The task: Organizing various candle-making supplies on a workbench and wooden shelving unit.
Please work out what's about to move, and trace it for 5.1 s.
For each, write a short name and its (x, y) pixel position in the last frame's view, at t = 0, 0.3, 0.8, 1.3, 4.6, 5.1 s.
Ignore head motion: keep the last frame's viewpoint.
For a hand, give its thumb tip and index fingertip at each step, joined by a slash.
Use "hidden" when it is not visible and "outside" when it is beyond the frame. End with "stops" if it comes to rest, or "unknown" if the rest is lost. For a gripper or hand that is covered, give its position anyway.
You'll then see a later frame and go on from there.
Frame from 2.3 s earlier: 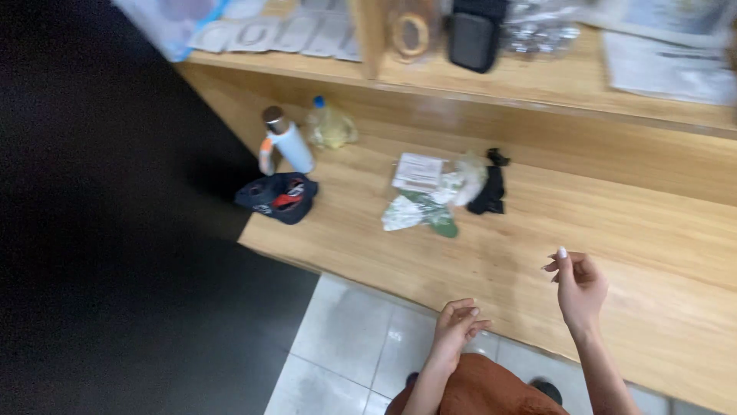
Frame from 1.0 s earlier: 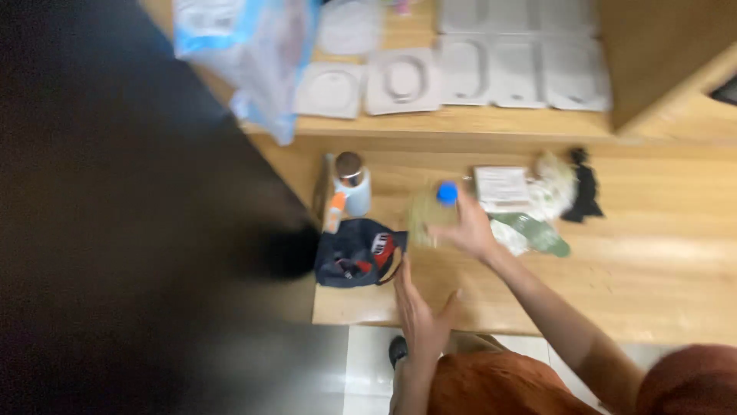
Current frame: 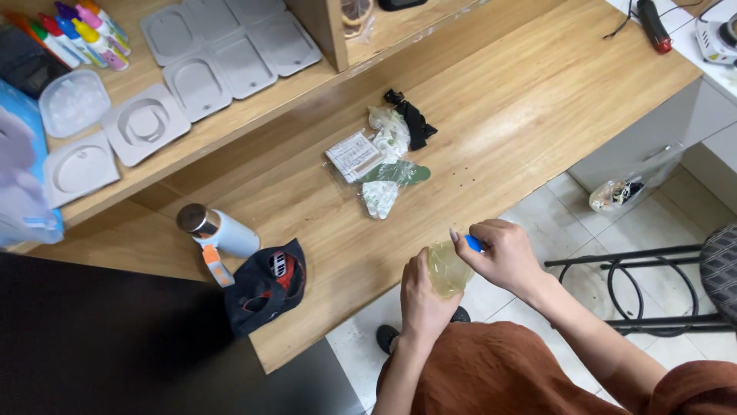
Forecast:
plastic bottle wrapped in yellow bag: (448, 267) (506, 265) (558, 298) (579, 292) hidden hidden
blue bottle cap: (474, 243) (546, 232) (639, 258) (679, 247) hidden hidden
left hand: (460, 284)/(430, 247) (502, 293)/(488, 245) (550, 341)/(543, 279) (561, 333)/(558, 270) unknown
right hand: (456, 238)/(483, 250) (505, 234)/(530, 239) (569, 267)/(533, 222) (586, 278)/(557, 230) unknown

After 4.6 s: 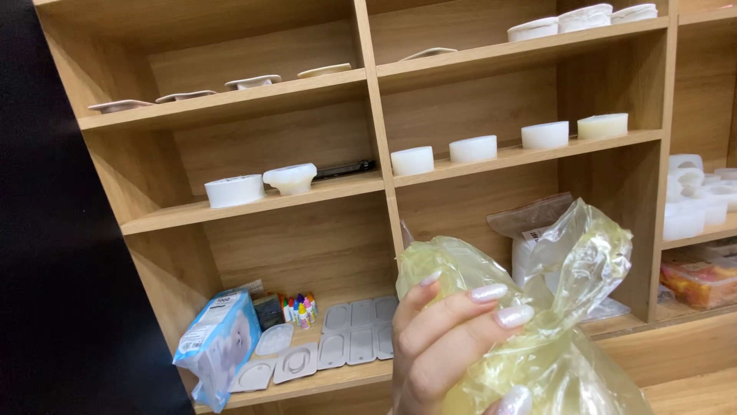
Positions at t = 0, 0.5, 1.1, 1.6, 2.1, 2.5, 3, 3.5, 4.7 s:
right hand: (440, 297)/(461, 287) (460, 340)/(457, 323) outside outside outside outside outside outside outside

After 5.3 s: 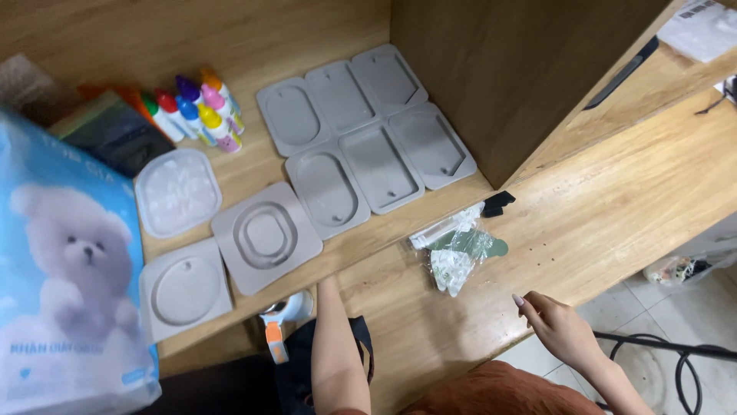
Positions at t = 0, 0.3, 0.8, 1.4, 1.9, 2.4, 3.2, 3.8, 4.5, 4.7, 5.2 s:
clear packet of green and leaf-print pieces: (461, 250) (461, 250) (461, 250) (461, 250) (461, 250) (470, 264) (506, 272) outside (310, 170) (303, 132) (298, 143)
left hand: (317, 218)/(296, 215) (312, 224)/(289, 225) (361, 265)/(322, 276) (401, 332)/(369, 319) (425, 298)/(409, 296) (438, 276)/(433, 278) (482, 305)/(467, 306) outside (258, 226)/(261, 190) (271, 179)/(274, 154) (253, 182)/(226, 212)
right hand: (519, 301)/(525, 312) (504, 301)/(510, 312) (445, 340)/(449, 329) (264, 331)/(240, 314) (487, 258)/(492, 240) (468, 252)/(478, 237) (528, 267)/(512, 268) (596, 369)/(563, 327) (406, 151)/(383, 142) (403, 108)/(383, 107) (385, 130)/(369, 128)

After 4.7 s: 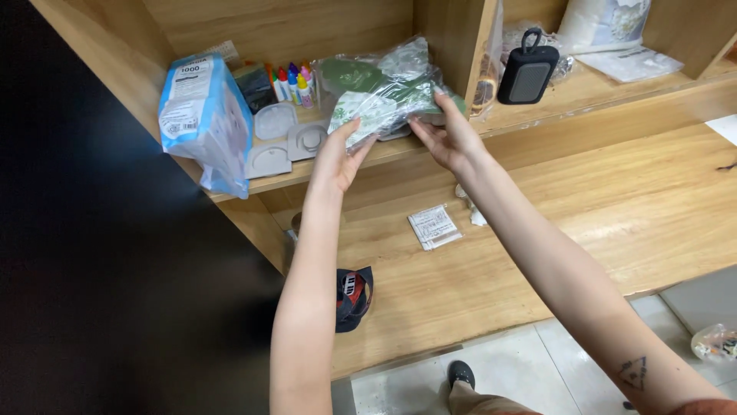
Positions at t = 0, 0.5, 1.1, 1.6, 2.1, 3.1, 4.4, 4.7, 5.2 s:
clear packet of green and leaf-print pieces: (380, 92) (376, 101) (351, 101) stops
small wrapped box with white label: (434, 227) (434, 227) (434, 227) (426, 265) (427, 255) (335, 78) (359, 58) stops
large labelled bag of white wax granules: (607, 23) (607, 23) (607, 23) (607, 23) (607, 23) (607, 23) (607, 23) outside outside
left hand: (358, 119)/(361, 112) (349, 118)/(327, 145) (411, 286)/(412, 284) (413, 274)/(408, 275) (419, 269)/(410, 272) (321, 116)/(303, 94) (595, 104)/(580, 82) (586, 56)/(558, 34) (579, 61)/(544, 37)
right hand: (438, 92)/(429, 97) (427, 107)/(418, 108) (480, 246)/(478, 246) (437, 262)/(450, 259) (445, 254)/(455, 253) (367, 98)/(381, 63) (626, 85)/(625, 67) (600, 33)/outside (583, 41)/outside

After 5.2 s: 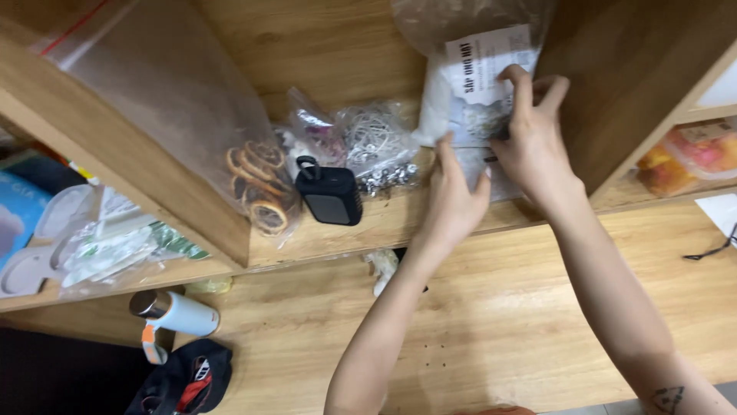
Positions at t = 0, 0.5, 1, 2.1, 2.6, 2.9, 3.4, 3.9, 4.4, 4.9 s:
small zip bag of gold glitter: hidden hidden (349, 152) hidden hidden (342, 152) (341, 167) (344, 95) (404, 101) (204, 257)
clear bag of pink dried flowers: (317, 130) (317, 130) (317, 130) (314, 164) (320, 173) (324, 177) (291, 148) (303, 140) (314, 136) (314, 136)
clear bag of candle wicks with metal tabs: (378, 148) (369, 144) (375, 138) (387, 161) stops
left hand: (486, 170)/(447, 130) (409, 199)/(389, 166) (410, 207)/(394, 168) (344, 226)/(319, 194) (322, 137)/(304, 129) (327, 161)/(317, 131) (288, 133)/(281, 122) (305, 128)/(296, 135) (318, 109)/(308, 102) (149, 255)/(188, 234)
right hand: (498, 140)/(506, 67) (381, 154)/(383, 108) (398, 151)/(395, 112) (338, 165)/(269, 161) (343, 176)/(326, 155) (355, 173)/(349, 151) (335, 170)/(339, 158) (360, 90)/(346, 68) (401, 83)/(405, 75) (251, 199)/(248, 179)

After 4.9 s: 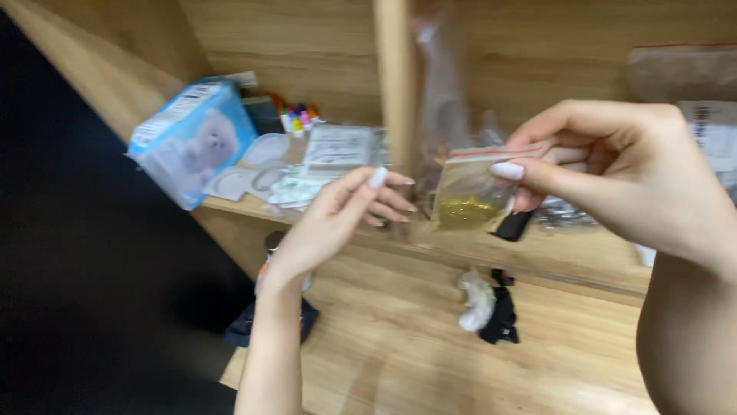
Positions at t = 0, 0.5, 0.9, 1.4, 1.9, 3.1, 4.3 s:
small zip bag of gold glitter: (472, 193) (317, 86) (313, 74) (288, 85) hidden hidden hidden
left hand: (383, 185)/(403, 183) (287, 102)/(297, 88) (295, 108)/(309, 99) (282, 99)/(286, 96) (285, 90)/(288, 81) (341, 142)/(329, 126) (444, 295)/(492, 263)
right hand: (524, 164)/(518, 150) (337, 72)/(339, 67) (335, 69)/(330, 58) (304, 79)/(302, 78) (305, 97)/(302, 94) (361, 272)/(369, 255) outside

